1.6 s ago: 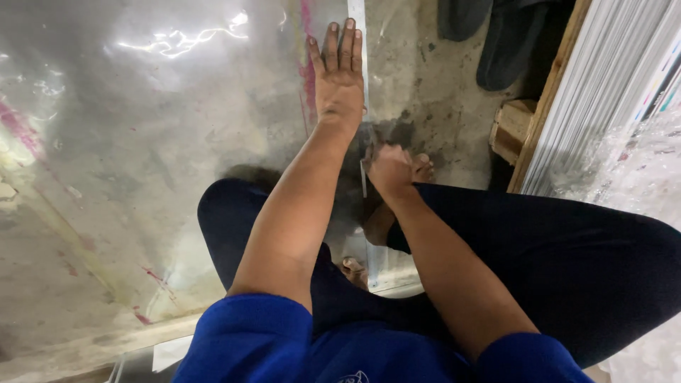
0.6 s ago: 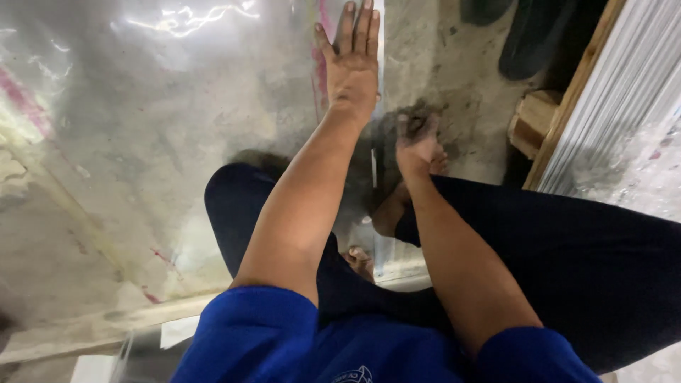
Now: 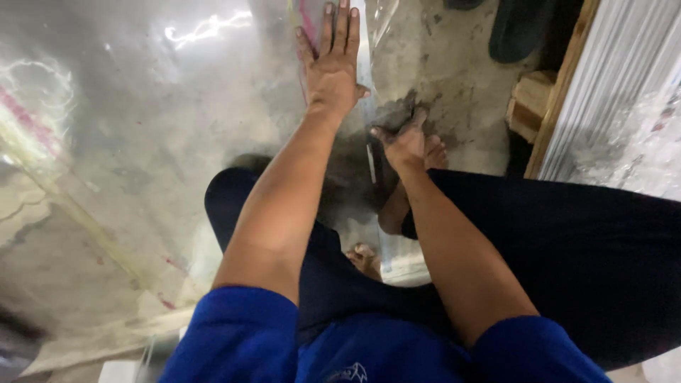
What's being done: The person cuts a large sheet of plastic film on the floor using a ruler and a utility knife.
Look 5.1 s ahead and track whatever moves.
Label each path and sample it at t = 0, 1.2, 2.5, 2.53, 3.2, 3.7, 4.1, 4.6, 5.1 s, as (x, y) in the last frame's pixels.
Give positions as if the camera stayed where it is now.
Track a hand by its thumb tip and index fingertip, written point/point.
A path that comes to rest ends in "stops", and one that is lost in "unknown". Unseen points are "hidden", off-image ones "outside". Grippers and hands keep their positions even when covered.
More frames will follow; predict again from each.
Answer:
long steel ruler: (366, 106) (362, 110) (344, 106) (345, 104) (344, 65) (334, 24) (325, 43) (343, 103) (344, 115)
utility knife: hidden hidden hidden hidden (395, 64) (384, 9) (368, 15) hidden hidden
left hand: (363, 89)/(348, 6) (206, 182)/(133, 209) (194, 177)/(119, 204) (195, 176)/(120, 204) (162, 114)/(68, 70) (329, 99)/(316, 3) (359, 106)/(328, 21) (345, 108)/(317, 37) (340, 108)/(304, 43)
right hand: (372, 130)/(422, 105) (365, 135)/(395, 123) (350, 122)/(386, 100) (349, 118)/(382, 100) (354, 90)/(399, 66) (354, 55)/(396, 22) (342, 58)/(390, 20) (425, 189)/(427, 174) (408, 214)/(415, 198)

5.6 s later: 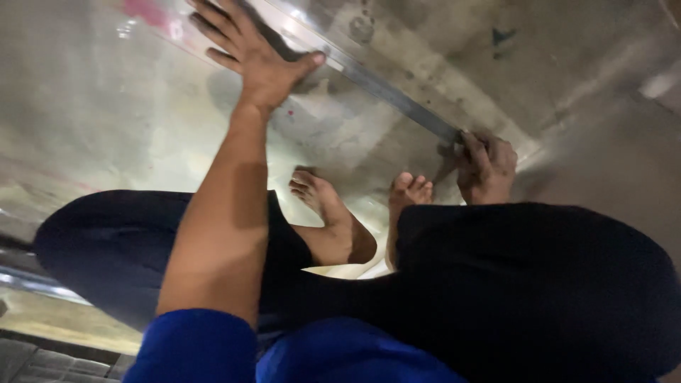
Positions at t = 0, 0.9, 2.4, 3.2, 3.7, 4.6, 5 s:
long steel ruler: (328, 53) (310, 38) (304, 31) (326, 58) (315, 55) (289, 9) (283, 14)
left hand: (311, 61)/outside (315, 48)/outside (320, 48)/outside (316, 61)/outside (307, 63)/outside (331, 47)/outside (332, 65)/outside
right hand: (463, 152)/(466, 134) (453, 153)/(464, 137) (463, 154)/(470, 144) (451, 173)/(465, 164) (462, 166)/(468, 157) (429, 130)/(452, 120) (320, 26)/outside

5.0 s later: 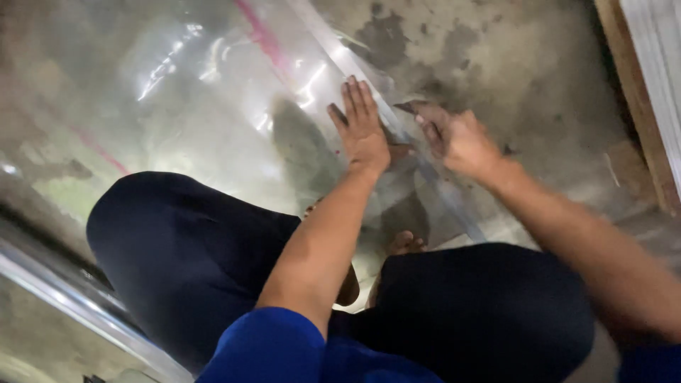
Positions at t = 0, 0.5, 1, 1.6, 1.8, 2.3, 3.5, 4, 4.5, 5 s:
long steel ruler: (383, 110) (372, 77) (375, 74) (366, 55) (364, 53) (363, 50) (373, 61) (374, 58) (375, 59) (370, 62)
utility knife: (413, 109) (370, 12) (368, 21) (366, 32) (367, 29) (370, 38) (381, 52) (387, 59) (394, 69) (392, 83)
left hand: (413, 149)/(358, 80) (414, 154)/(369, 81) (415, 152)/(375, 79) (420, 152)/(381, 83) (419, 149)/(383, 79) (420, 140)/(392, 75) (409, 135)/(386, 67) (404, 121)/(382, 61) (399, 130)/(384, 63) (397, 115)/(376, 65)
right hand: (428, 119)/(419, 102) (354, 23)/(360, 1) (388, 31)/(389, 27) (366, 63)/(376, 29) (367, 62)/(378, 38) (372, 71)/(379, 43) (388, 79)/(391, 63) (391, 89)/(395, 86) (403, 104)/(406, 92) (402, 114)/(400, 96)

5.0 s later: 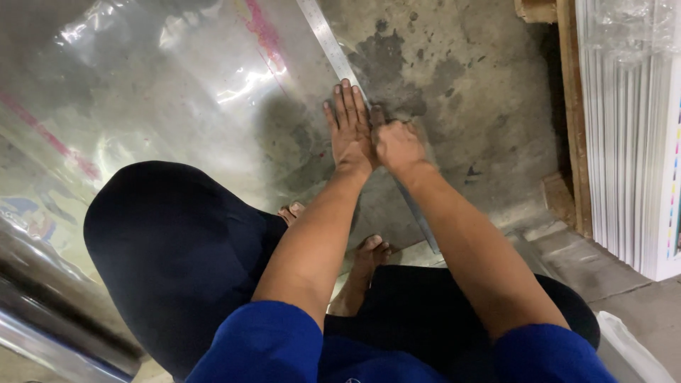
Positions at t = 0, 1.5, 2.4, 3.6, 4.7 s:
long steel ruler: (355, 89) (349, 72) (350, 87) (348, 106) (339, 112)
utility knife: (373, 110) (352, 52) (365, 100) (446, 141) (368, 149)
left hand: (380, 138)/(360, 92) (402, 174)/(377, 104) (383, 153)/(358, 95) (384, 159)/(334, 88) (345, 146)/(324, 98)
right hand: (383, 137)/(380, 121) (361, 66)/(362, 52) (375, 129)/(376, 122) (452, 152)/(449, 142) (372, 168)/(373, 141)

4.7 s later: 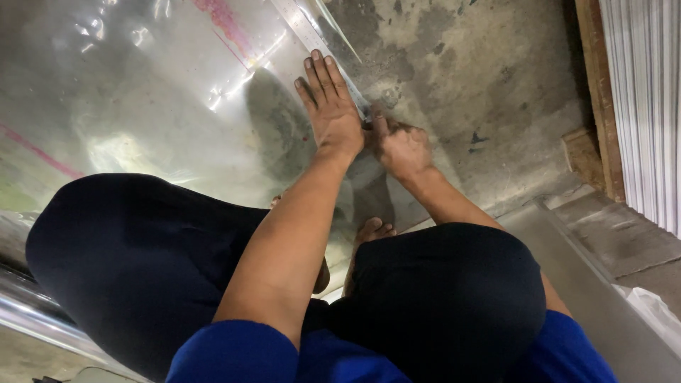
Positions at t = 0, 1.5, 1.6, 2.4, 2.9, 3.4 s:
long steel ruler: (340, 74) (342, 80) (342, 78) (339, 82) (341, 87) (345, 92)
utility knife: (372, 115) (405, 158) (413, 168) (380, 129) (388, 143) (428, 199)
left hand: (347, 112)/(323, 59) (383, 134)/(317, 55) (382, 130)/(316, 54) (364, 125)/(318, 63) (358, 124)/(321, 66) (384, 144)/(321, 69)
right hand: (376, 135)/(378, 106) (412, 188)/(408, 156) (420, 195)/(417, 165) (388, 146)/(381, 117) (408, 181)/(398, 139) (435, 220)/(430, 195)

